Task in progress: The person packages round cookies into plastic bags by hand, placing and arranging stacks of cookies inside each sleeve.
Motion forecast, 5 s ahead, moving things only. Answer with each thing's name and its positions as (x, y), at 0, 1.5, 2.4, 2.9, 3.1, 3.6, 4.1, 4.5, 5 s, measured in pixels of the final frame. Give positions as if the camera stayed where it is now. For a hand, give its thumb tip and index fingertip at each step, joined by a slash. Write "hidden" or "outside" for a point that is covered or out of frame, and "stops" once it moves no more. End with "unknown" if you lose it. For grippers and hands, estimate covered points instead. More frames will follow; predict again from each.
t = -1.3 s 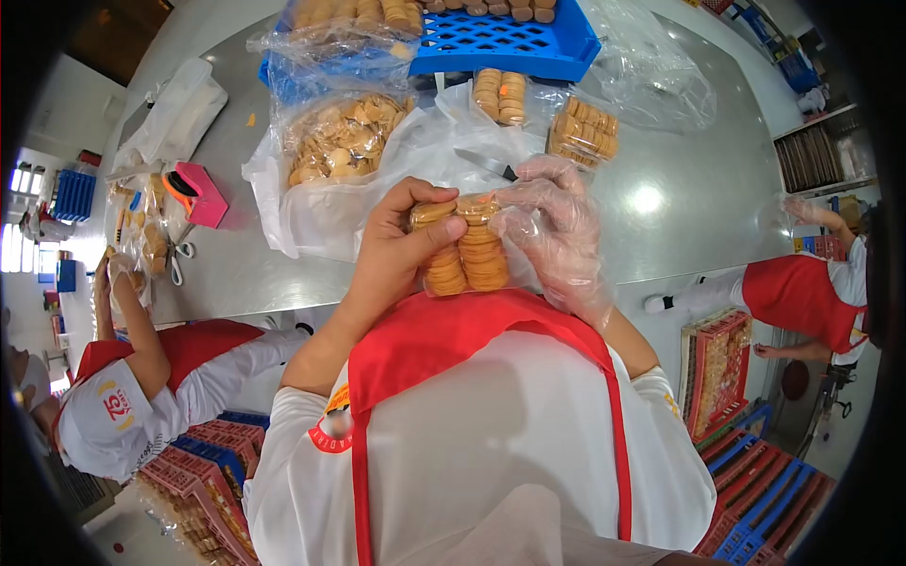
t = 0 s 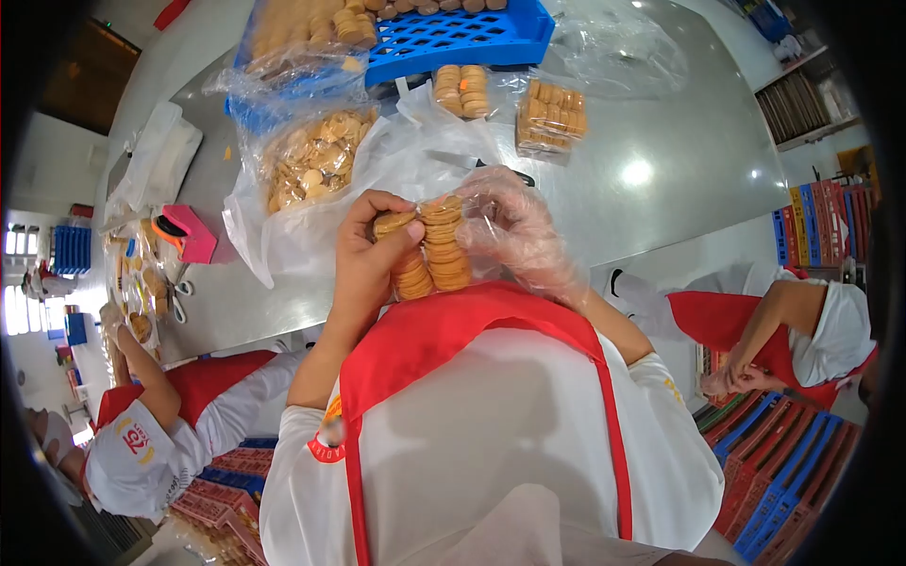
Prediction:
clear plastic pack of cookies: (425, 250) (440, 229) (467, 258) (473, 259) (480, 257) (484, 254) (477, 259) (455, 270) (422, 280)
short stack of round cookies: (440, 211) (451, 192) (476, 222) (487, 226) (496, 225) (504, 222) (496, 228) (486, 236) (462, 238)
tall stack of round cookies: (447, 259) (452, 242) (479, 273) (489, 277) (495, 276) (498, 272) (486, 283) (472, 284) (443, 289)
left hand: (416, 228)/(402, 208) (427, 219)/(414, 183) (441, 242)/(430, 206) (452, 242)/(441, 211) (462, 243)/(449, 210) (467, 251)/(454, 204) (457, 256)/(448, 195) (439, 262)/(435, 202) (414, 269)/(409, 202)
right hand: (458, 239)/(456, 206) (703, 244)/(710, 232) (507, 253)/(513, 222) (506, 257)/(513, 218) (514, 260)/(517, 216) (512, 257)/(512, 219) (503, 275)/(498, 226) (501, 277)/(496, 227) (481, 272)/(473, 218)

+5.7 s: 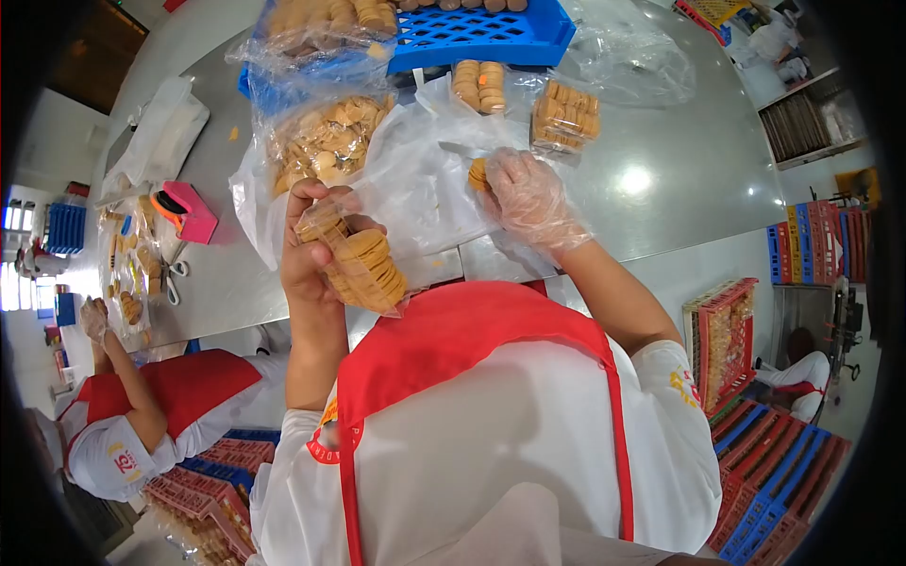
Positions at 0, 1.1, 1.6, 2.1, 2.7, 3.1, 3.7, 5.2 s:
clear plastic pack of cookies: (354, 258) (431, 249) (421, 245) (426, 252) (412, 217) (413, 224) (409, 217) (411, 214)
tall stack of round cookies: (372, 272) (454, 254) (449, 250) (467, 254) (517, 195) (513, 205) (516, 205) (512, 194)
left hand: (312, 255)/(318, 188) (394, 214)/(405, 192) (427, 266)/(412, 207) (442, 285)/(426, 224) (423, 239)/(386, 185) (425, 242)/(396, 190) (421, 237)/(386, 191) (377, 312)/(385, 309)
right hand: (491, 193)/(494, 168) (473, 231)/(452, 223) (472, 243)/(451, 224) (481, 255)/(454, 226) (514, 209)/(524, 167) (512, 219)/(520, 174) (515, 217)/(520, 176) (510, 207)/(524, 170)

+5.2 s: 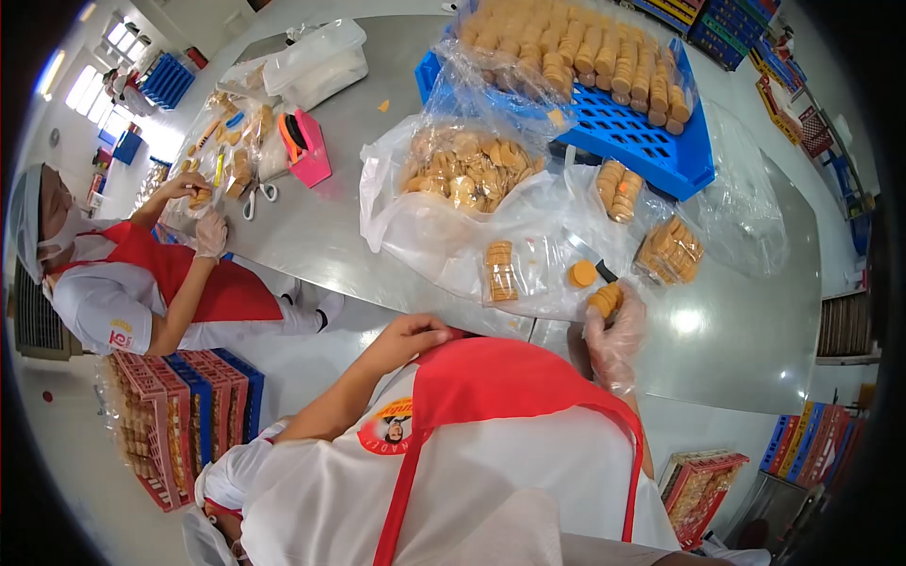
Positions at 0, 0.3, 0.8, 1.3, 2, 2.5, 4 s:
left hand: (443, 338)/(449, 339) (430, 352)/(437, 359) (417, 353)/(416, 358) (413, 344)/(409, 346) (403, 384)/(403, 384) (393, 366)/(393, 373) (288, 162)/(284, 147)

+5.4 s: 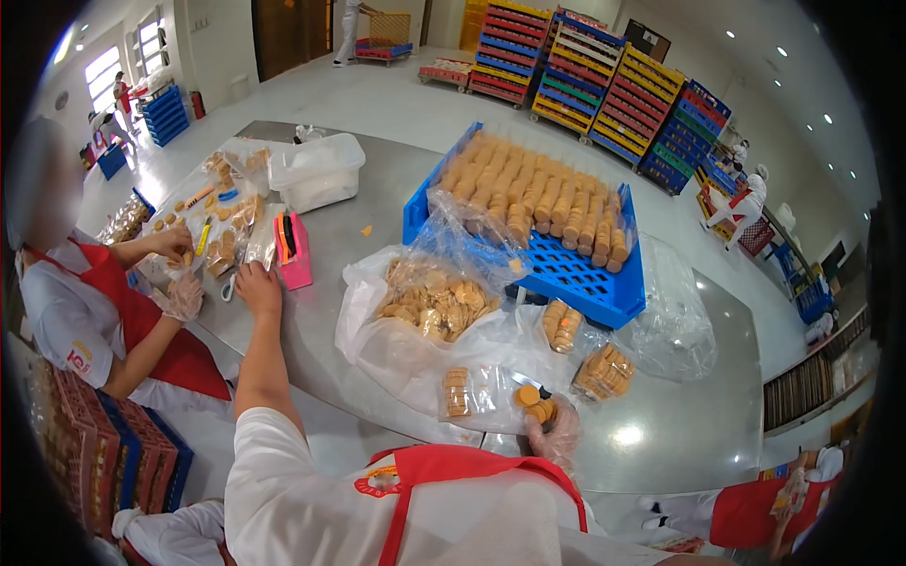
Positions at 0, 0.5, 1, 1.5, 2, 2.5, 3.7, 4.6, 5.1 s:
tall stack of round cookies: (541, 412) (541, 412) (542, 411) (542, 411) (557, 411) (559, 414) (575, 438) (532, 451) (593, 363)
clear plastic sleeve: (262, 241) (260, 240) (258, 243) (235, 242) (385, 299) (509, 421) (542, 439) (518, 405) (560, 437)
left hand: (264, 269)/(260, 268) (266, 270)/(262, 267) (247, 268)/(245, 269) (233, 247)/(230, 251) (368, 302)/(355, 297) (461, 401)/(465, 395) (362, 355)/(367, 352) (488, 369)/(495, 358) (550, 394)/(540, 392)
right hand: (531, 420)/(557, 398) (531, 420)/(558, 398) (533, 420)/(559, 399) (533, 420)/(558, 398) (555, 430)/(560, 389) (558, 435)/(563, 386) (572, 454)/(587, 415) (527, 479)/(530, 424) (601, 375)/(585, 368)

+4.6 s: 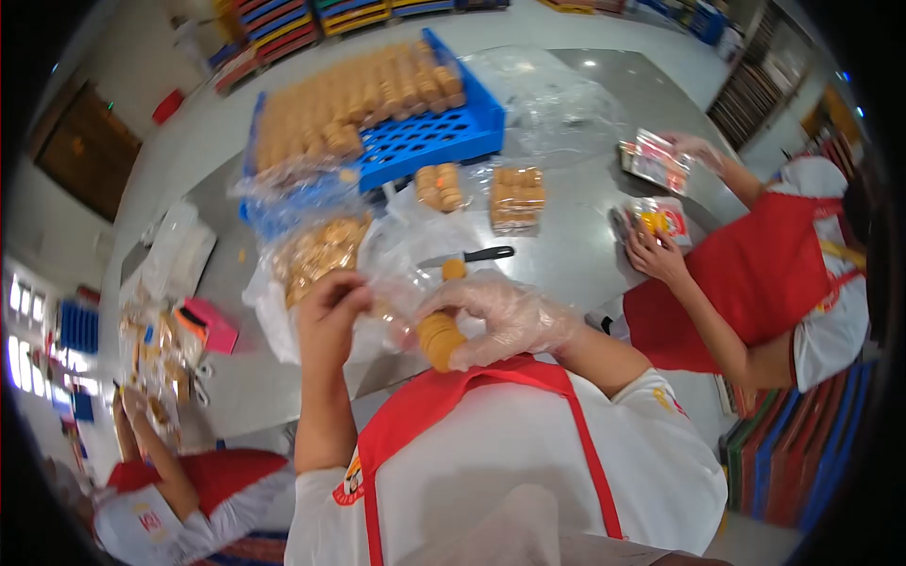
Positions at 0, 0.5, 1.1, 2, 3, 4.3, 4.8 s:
tall stack of round cookies: (442, 341) (429, 213) (411, 266) (403, 404) (369, 237) hidden (336, 355)
clear plastic sleeve: (392, 307) (476, 299) (395, 371) (408, 400) (356, 216) (435, 350) (350, 341)
left hand: (361, 291)/(360, 277) (433, 268)/(420, 274) (378, 280)/(375, 272) (419, 345)/(419, 327) (366, 257)/(353, 216) (355, 353)/(389, 315) (281, 345)/(318, 324)
right hand: (459, 371)/(420, 316) (444, 218)/(430, 221) (417, 273)/(404, 257) (444, 430)/(391, 391) (381, 273)/(379, 210) (407, 368)/(382, 347) (455, 274)/(444, 273)

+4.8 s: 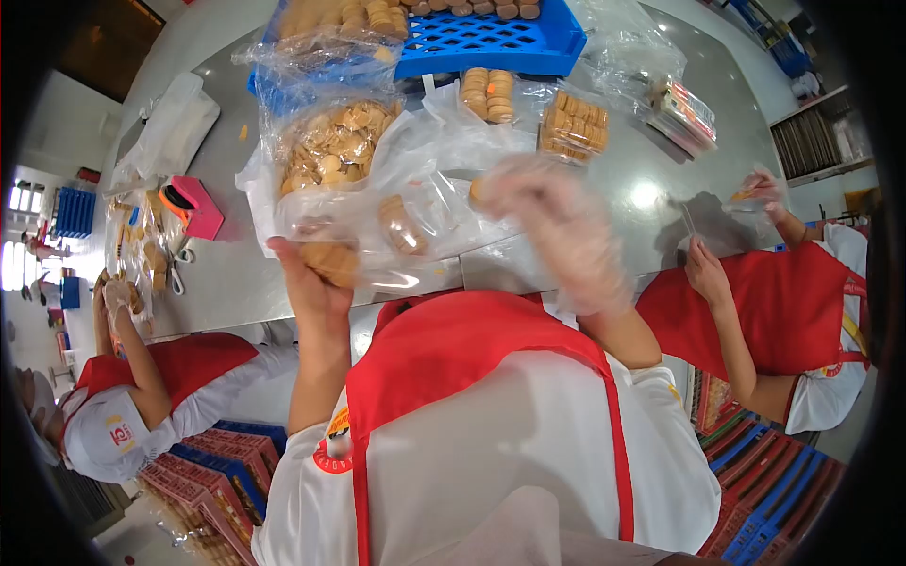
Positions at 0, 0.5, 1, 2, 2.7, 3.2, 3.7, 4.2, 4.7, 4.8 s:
tall stack of round cookies: (327, 263) (313, 262) (369, 260) (443, 212) (442, 212) (440, 212) (396, 186) (321, 233) (312, 255) (305, 254)
clear plastic sleeve: (347, 249) (330, 255) (406, 279) (465, 244) (464, 244) (464, 243) (427, 223) (326, 248) (322, 265) (313, 263)
black-handled knife: (464, 174) (499, 177) (507, 173) (543, 221) (547, 204) (531, 180) (513, 182) (492, 185) stops
left hand: (262, 243)/(312, 221) (237, 249)/(298, 228) (336, 232)/(375, 216) (484, 214)/(468, 206) (485, 212)/(463, 207) (481, 212)/(462, 204) (383, 145)/(420, 156) (228, 185)/(306, 171) (222, 217)/(290, 202) (218, 223)/(284, 206)
right hand: (506, 202)/(492, 195) (518, 174)/(523, 166) (522, 184)/(521, 176) (564, 228)/(562, 216) (565, 216)/(563, 202) (543, 199)/(541, 180) (500, 199)/(496, 176) (476, 212)/(481, 193) (475, 211)/(488, 197) (475, 205)/(491, 186)

